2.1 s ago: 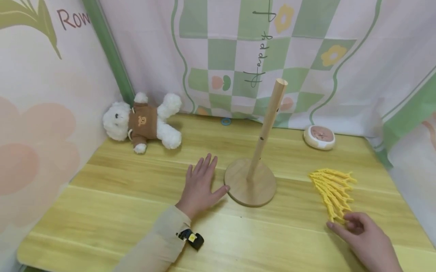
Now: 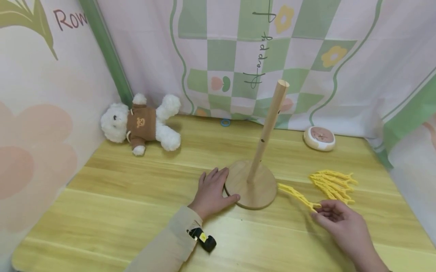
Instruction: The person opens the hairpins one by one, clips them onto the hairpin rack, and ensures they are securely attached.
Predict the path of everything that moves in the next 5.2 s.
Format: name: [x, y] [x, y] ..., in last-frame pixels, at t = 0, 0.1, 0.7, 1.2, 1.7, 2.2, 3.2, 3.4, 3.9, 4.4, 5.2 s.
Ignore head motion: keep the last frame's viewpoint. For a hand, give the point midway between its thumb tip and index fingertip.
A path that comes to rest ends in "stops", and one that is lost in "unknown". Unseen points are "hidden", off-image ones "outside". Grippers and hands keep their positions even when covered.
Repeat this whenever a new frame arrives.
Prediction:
yellow branch-shaped hair clip: [299, 197] [296, 196] [285, 192] [276, 189] [272, 186] [271, 185] [267, 183] stops
right hand: [322, 209] [319, 208] [307, 204] [298, 200] [294, 194] [292, 191] [288, 188] stops

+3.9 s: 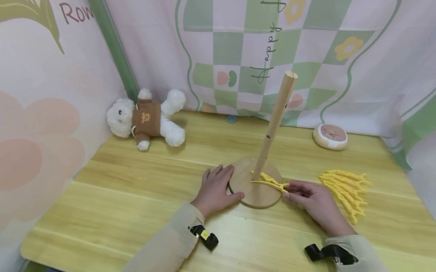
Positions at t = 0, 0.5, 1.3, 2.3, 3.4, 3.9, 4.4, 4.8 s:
wooden pole rack with round base: [262, 159] [262, 159] [262, 159] [262, 159] hidden [270, 165] stops

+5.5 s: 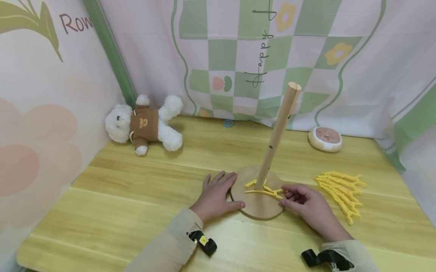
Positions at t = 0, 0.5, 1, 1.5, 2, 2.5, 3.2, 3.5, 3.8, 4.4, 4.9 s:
yellow branch-shaped hair clip: [339, 200] [339, 200] [339, 200] [339, 200] [339, 200] [339, 200] [339, 200] [339, 200] [325, 199] [317, 190] [288, 193]
right hand: [289, 193] [288, 193] [287, 193] [298, 194] [318, 196] [338, 203] [355, 208] [357, 209] [356, 209] [351, 197] [326, 199]

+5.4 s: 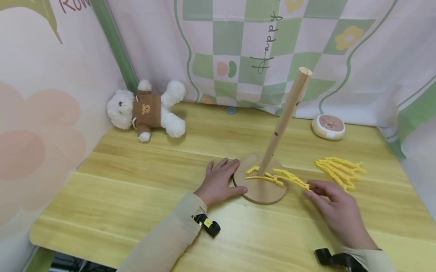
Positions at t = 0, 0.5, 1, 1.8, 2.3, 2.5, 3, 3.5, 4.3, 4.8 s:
yellow branch-shaped hair clip: [292, 178] [285, 177] [283, 176] [282, 176] [284, 176] [284, 176] [283, 176] [281, 175] [278, 174] [276, 173]
right hand: [315, 188] [307, 187] [303, 185] [299, 183] [301, 179] [300, 181] [301, 179] [298, 179] stops

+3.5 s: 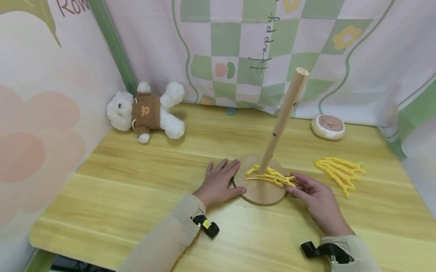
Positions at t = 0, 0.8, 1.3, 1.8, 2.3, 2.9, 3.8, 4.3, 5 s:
yellow branch-shaped hair clip: [278, 176] [274, 175] [273, 173] [271, 174] [269, 175] [268, 175] [266, 175] stops
right hand: [297, 180] [296, 180] [294, 180] [293, 180] [290, 180] [288, 179] [286, 179] stops

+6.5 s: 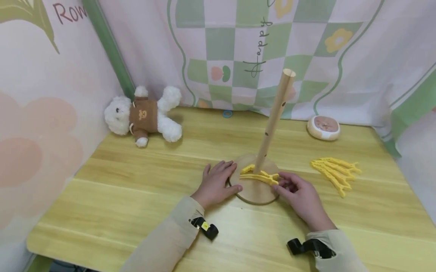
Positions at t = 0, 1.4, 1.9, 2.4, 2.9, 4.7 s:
yellow branch-shaped hair clip: [332, 178] [319, 172] [322, 176] [312, 173] [298, 169] [281, 176]
right hand: [284, 179] [334, 180] [339, 184] [334, 179] [319, 176] [301, 185]

